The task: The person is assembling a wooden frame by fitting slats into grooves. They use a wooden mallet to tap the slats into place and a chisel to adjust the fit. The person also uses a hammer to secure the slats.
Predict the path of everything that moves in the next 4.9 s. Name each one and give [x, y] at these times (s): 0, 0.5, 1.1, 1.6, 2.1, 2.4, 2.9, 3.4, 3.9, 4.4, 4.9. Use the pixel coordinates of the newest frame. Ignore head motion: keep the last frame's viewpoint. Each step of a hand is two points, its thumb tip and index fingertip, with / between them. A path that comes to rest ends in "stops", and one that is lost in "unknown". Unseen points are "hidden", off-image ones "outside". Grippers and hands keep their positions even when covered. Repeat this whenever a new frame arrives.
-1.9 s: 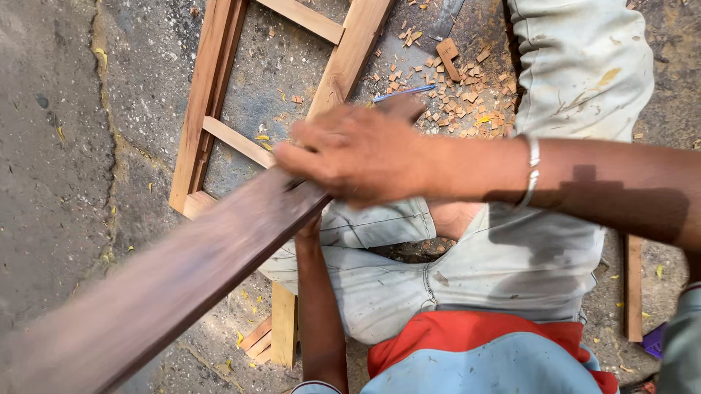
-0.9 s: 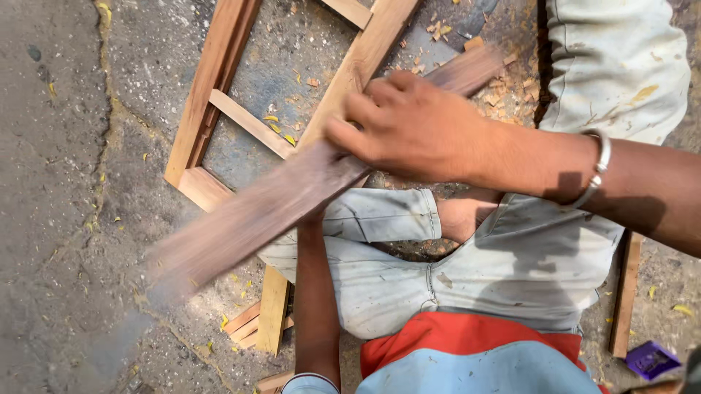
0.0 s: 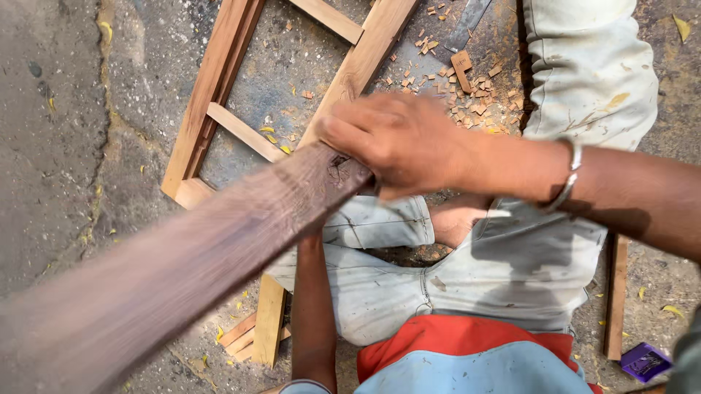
dark wooden mallet: [274, 208] [283, 129] [317, 163] [278, 162] [317, 148] [312, 166] [343, 149] [324, 149] [355, 152] [692, 49] outside
wood-handled chisel: [292, 209] [304, 194] hidden hidden [272, 216] [286, 210] [309, 199] [310, 203] [311, 197] [256, 213] [293, 256]
left hand: [323, 186]/[312, 171] [318, 195]/[311, 185] [323, 187]/[311, 175] [324, 193]/[317, 176] [295, 199]/[292, 181] [322, 188]/[306, 178] [315, 182]/[307, 180] [327, 186]/[323, 188] [328, 178]/[321, 178] [230, 230]/[232, 216] [274, 280]/[263, 256]
right hand: [353, 171]/[325, 132] [371, 156]/[353, 90] [394, 146]/[374, 113] [356, 183]/[335, 126] [398, 154]/[384, 107] [394, 173]/[378, 125] [371, 147]/[346, 109] [396, 157]/[390, 110] [407, 142]/[391, 112] [633, 147]/[700, 102] [683, 165]/outside

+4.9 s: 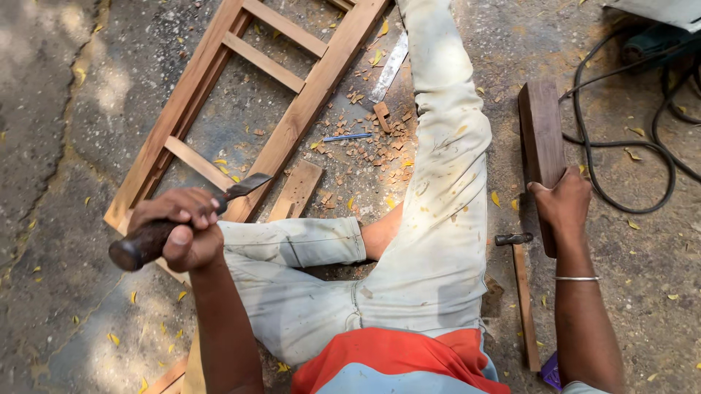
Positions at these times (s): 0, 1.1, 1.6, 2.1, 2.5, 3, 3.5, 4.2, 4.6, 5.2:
wood-handled chisel: [203, 211] [389, 56] [372, 71] [364, 81] stops
blue pen: [346, 137] [346, 137] [346, 137] [346, 137] [346, 137] [336, 120] [331, 126] [320, 142] [303, 152] [294, 167]
short wooden slat: [285, 201] [279, 221] [179, 220] [181, 192] [189, 188] [187, 186] [189, 184] [190, 184] [193, 179] [194, 176]
left hand: [183, 228]/[177, 215] [281, 244]/[260, 234] [180, 228]/[181, 213] [187, 201]/[190, 193] [187, 199]/[196, 188] [180, 173]/[159, 182] [178, 171]/[174, 180] [178, 171]/[166, 179] [177, 166]/[163, 175] [172, 167]/[171, 174]
right hand: [534, 184]/[563, 175] [365, 68]/[378, 78] [341, 115]/[347, 94] [339, 125]/[344, 122] [337, 125]/[347, 123] [327, 125]/[336, 123] [317, 131]/[322, 127] [309, 147]/[310, 143] [288, 157]/[288, 162] [281, 170]/[281, 175]

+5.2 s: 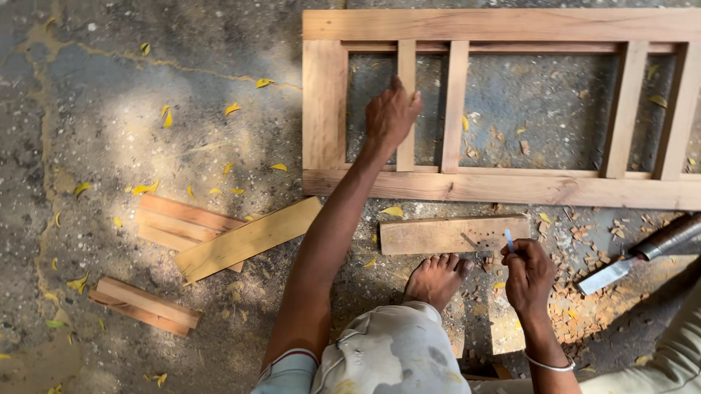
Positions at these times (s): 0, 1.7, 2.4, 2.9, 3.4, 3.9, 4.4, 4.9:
ball-peen hammer: hidden outside [521, 369] [529, 241] [439, 195] [437, 191] [463, 135] [439, 93]
blue pen: [510, 243] outside [528, 372] [517, 260] [436, 214] [439, 204] [464, 148] [440, 99]
short wooden slat: [406, 106] hidden [389, 112] [398, 108] [403, 103] stops
right hand: [517, 251]/[507, 250] outside unknown

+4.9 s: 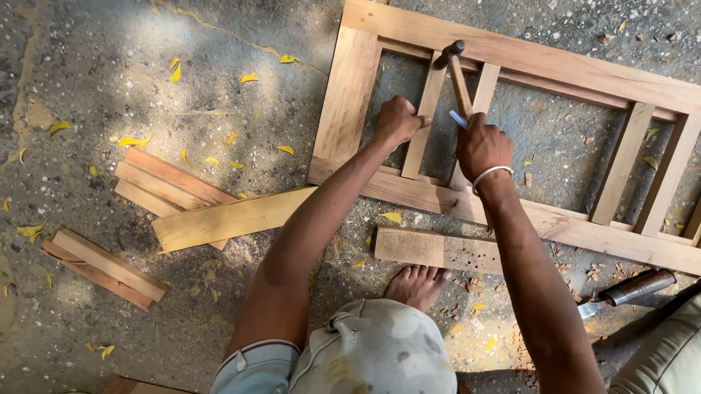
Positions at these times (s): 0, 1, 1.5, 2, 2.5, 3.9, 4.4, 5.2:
ball-peen hammer: [468, 115] [469, 121] [523, 150] [493, 242] [492, 249] [517, 272] [649, 319] [635, 305]
blue pen: [459, 120] [461, 122] [507, 157] [478, 256] [474, 265] [495, 274] [628, 309] [602, 300]
short wooden slat: [479, 109] [479, 109] [474, 129] stops
left hand: [438, 116]/[414, 123] [435, 115]/[414, 116] [479, 137]/[461, 129] [477, 139]/[454, 130] [475, 136]/[458, 138] [477, 137]/[462, 128] [650, 174]/[616, 154] [652, 170]/[621, 151]
right hand: [459, 119]/[473, 125] [460, 122]/[474, 130] [508, 149]/[520, 161] [483, 246]/[494, 255] [478, 248]/[489, 256] [497, 269]/[505, 280] [628, 299]/[611, 312] [603, 294]/[604, 306]

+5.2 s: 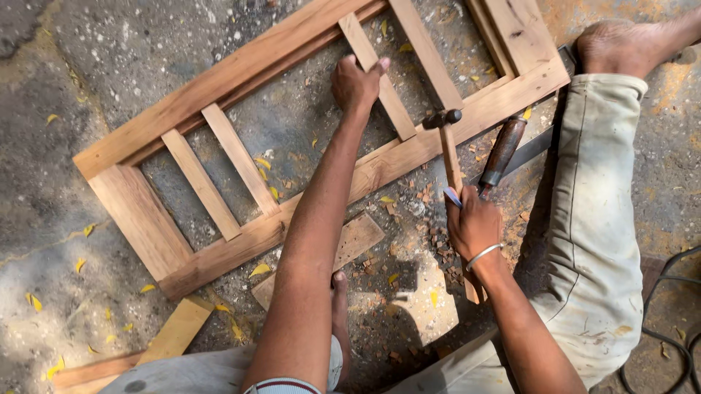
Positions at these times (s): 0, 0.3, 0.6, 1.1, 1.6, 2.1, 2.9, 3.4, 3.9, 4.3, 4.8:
ball-peen hammer: [457, 192] [444, 193] [445, 192] [441, 192] [440, 193] [433, 182] [385, 58] [386, 63] [509, 115] [520, 125] [519, 131]
blue pen: [453, 197] [438, 200] [438, 202] [435, 202] [432, 198] [423, 186] [377, 66] [376, 71] [518, 109] [529, 121] [526, 127]
left hand: [394, 53]/[363, 59] [387, 51]/[366, 60] [388, 51]/[364, 61] [387, 56]/[371, 68] [388, 53]/[370, 68] [385, 52]/[366, 67] [382, 50]/[373, 74] [382, 49]/[372, 72] [402, 54]/[379, 18] [444, 27]/[415, 31] [448, 12]/[422, 40]
right hand: [448, 192]/[461, 200] [433, 189]/[450, 203] [433, 192]/[449, 205] [432, 197]/[449, 207] [431, 195]/[445, 201] [422, 177]/[441, 187] [362, 49]/[388, 60] [370, 58]/[391, 66] [494, 99]/[501, 129] [508, 113]/[508, 139] [506, 120]/[512, 147]

